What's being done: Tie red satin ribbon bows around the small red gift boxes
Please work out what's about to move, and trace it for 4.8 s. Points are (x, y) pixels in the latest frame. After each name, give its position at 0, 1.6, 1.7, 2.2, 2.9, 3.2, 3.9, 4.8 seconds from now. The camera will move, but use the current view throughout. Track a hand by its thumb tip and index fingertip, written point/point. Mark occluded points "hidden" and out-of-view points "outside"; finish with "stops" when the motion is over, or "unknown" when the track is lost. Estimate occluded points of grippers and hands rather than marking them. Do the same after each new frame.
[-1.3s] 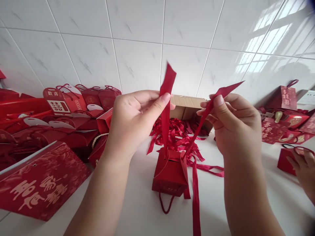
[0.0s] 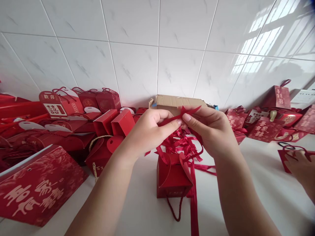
small red gift box with red cord handle: (173, 175) (173, 175) (173, 175) (174, 178) (175, 176) (175, 176) (179, 186) (175, 179)
red satin bow ribbon: (185, 125) hidden (176, 160) (175, 162) (176, 166) (175, 167) (192, 156) (177, 156)

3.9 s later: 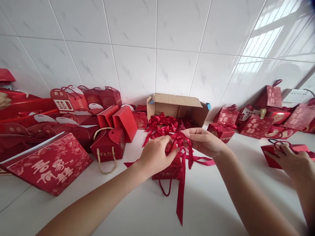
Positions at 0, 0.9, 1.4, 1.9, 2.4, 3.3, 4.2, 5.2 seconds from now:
small red gift box with red cord handle: (167, 168) (165, 163) (165, 164) (160, 166) (160, 166) (161, 167) (163, 166) (162, 160)
red satin bow ribbon: (178, 143) (166, 143) (163, 147) (162, 147) (162, 147) (163, 147) (163, 147) (168, 143)
left hand: (177, 147)/(171, 149) (162, 144)/(153, 148) (163, 148)/(149, 155) (166, 137)/(163, 148) (165, 139)/(161, 144) (162, 149)/(161, 147) (163, 151)/(163, 153) (164, 146)/(164, 146)
right hand: (185, 134)/(183, 138) (167, 141)/(170, 147) (165, 144)/(167, 148) (162, 152)/(164, 157) (161, 147)/(164, 158) (164, 152)/(161, 151) (166, 150)/(163, 149) (174, 142)/(169, 138)

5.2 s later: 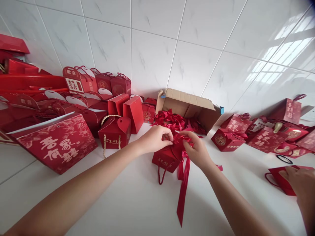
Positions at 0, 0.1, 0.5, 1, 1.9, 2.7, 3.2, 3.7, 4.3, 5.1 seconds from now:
small red gift box with red cord handle: (167, 157) (167, 156) (160, 164) (160, 164) (159, 164) (162, 163) (162, 163) (162, 164) (163, 163) (164, 162)
red satin bow ribbon: (177, 140) (176, 141) (168, 150) (169, 148) (163, 149) (165, 148) (167, 148) (169, 149) (172, 143) (174, 143)
left hand: (172, 143)/(172, 143) (172, 143)/(172, 143) (162, 146)/(165, 149) (163, 147)/(166, 151) (160, 143)/(166, 140) (163, 140)/(168, 139) (167, 144)/(164, 148) (174, 144)/(165, 149) (174, 147)/(161, 142) (171, 147)/(164, 142)
right hand: (183, 140)/(178, 136) (182, 141)/(176, 133) (177, 155)/(173, 154) (176, 153)/(171, 152) (179, 154)/(161, 149) (182, 158)/(160, 155) (180, 156)/(161, 156) (181, 156)/(161, 156) (183, 149)/(176, 150) (185, 144)/(181, 143)

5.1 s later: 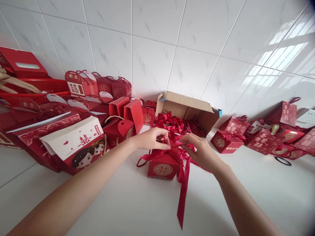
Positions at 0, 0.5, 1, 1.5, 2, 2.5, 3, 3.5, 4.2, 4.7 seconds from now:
small red gift box with red cord handle: (164, 164) (164, 164) (164, 164) (164, 165) (163, 165) (163, 163) (201, 142) (244, 159) stops
red satin bow ribbon: (174, 145) (172, 147) (171, 149) (172, 152) (173, 152) (166, 149) (208, 127) (251, 146) (251, 146) hidden
left hand: (171, 149)/(164, 145) (171, 154)/(161, 145) (169, 152)/(162, 144) (170, 155)/(163, 149) (171, 155)/(164, 147) (160, 129)/(158, 134) (164, 137)/(161, 139) (164, 139)/(161, 142) (167, 142)/(166, 127) (167, 132)/(165, 123)
right hand: (185, 146)/(181, 145) (178, 146)/(174, 148) (175, 154)/(177, 155) (177, 154)/(188, 159) (181, 151)/(191, 156) (167, 154)/(165, 148) (214, 128)/(213, 129) (264, 118)/(260, 116) (169, 138)/(176, 127) (166, 128)/(168, 122)

